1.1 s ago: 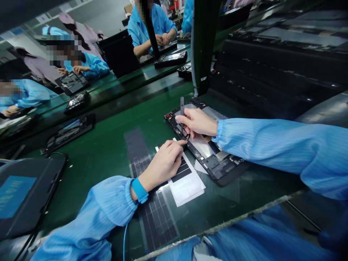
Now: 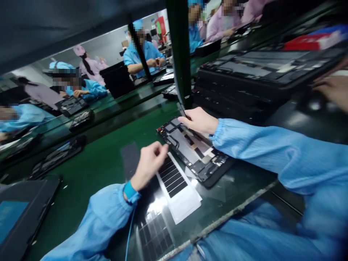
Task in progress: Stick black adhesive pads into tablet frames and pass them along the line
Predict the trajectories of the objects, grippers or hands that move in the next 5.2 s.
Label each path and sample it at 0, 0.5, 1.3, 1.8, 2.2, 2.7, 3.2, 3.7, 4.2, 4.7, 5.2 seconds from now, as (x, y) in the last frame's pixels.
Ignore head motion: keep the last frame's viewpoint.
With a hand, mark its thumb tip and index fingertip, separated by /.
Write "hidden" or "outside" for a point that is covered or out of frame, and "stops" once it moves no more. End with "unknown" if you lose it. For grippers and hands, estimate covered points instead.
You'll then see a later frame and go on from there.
black tweezers: (182, 111) (191, 107) (190, 133) (188, 133) (167, 115) (251, 131) (256, 155) (230, 171) (254, 181) (261, 162) (264, 162)
black tablet frame: (193, 149) (184, 133) (103, 136) stops
clear plastic backing film: (147, 207) (147, 207) (147, 207) (140, 192) (165, 159) (228, 76) (224, 165) stops
blank white backing sheet: (190, 173) (190, 173) (190, 173) (190, 173) (190, 173) (190, 173) (190, 173) (190, 173) (220, 144) stops
left hand: (168, 147)/(164, 157) (159, 117)/(150, 123) (132, 133)/(132, 134) (131, 153)/(130, 145) unknown
right hand: (178, 119)/(185, 124) (192, 111)/(193, 119) (188, 140)/(192, 137) (185, 138)/(190, 136) (158, 141)/(152, 112) (237, 110)/(214, 117) (240, 162)/(239, 152) (232, 169)/(214, 166) (251, 177)/(229, 170) (252, 162)/(248, 150) (254, 162)/(249, 149)

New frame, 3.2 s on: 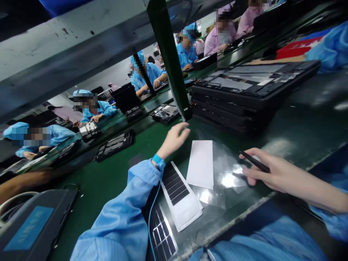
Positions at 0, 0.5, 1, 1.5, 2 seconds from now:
black tweezers: (254, 162) (228, 179) (255, 189) (263, 169) (266, 169)
blank white backing sheet: (201, 164) (201, 164) (219, 152) stops
left hand: (187, 131)/(187, 125) (201, 163)/(195, 148) (213, 207)/(210, 175) (223, 209)/(211, 172) (231, 208)/(214, 171)
right hand: (238, 169)/(239, 160) (230, 176)/(214, 174) (252, 185)/(231, 177) (253, 169)/(250, 157) (255, 169)/(251, 156)

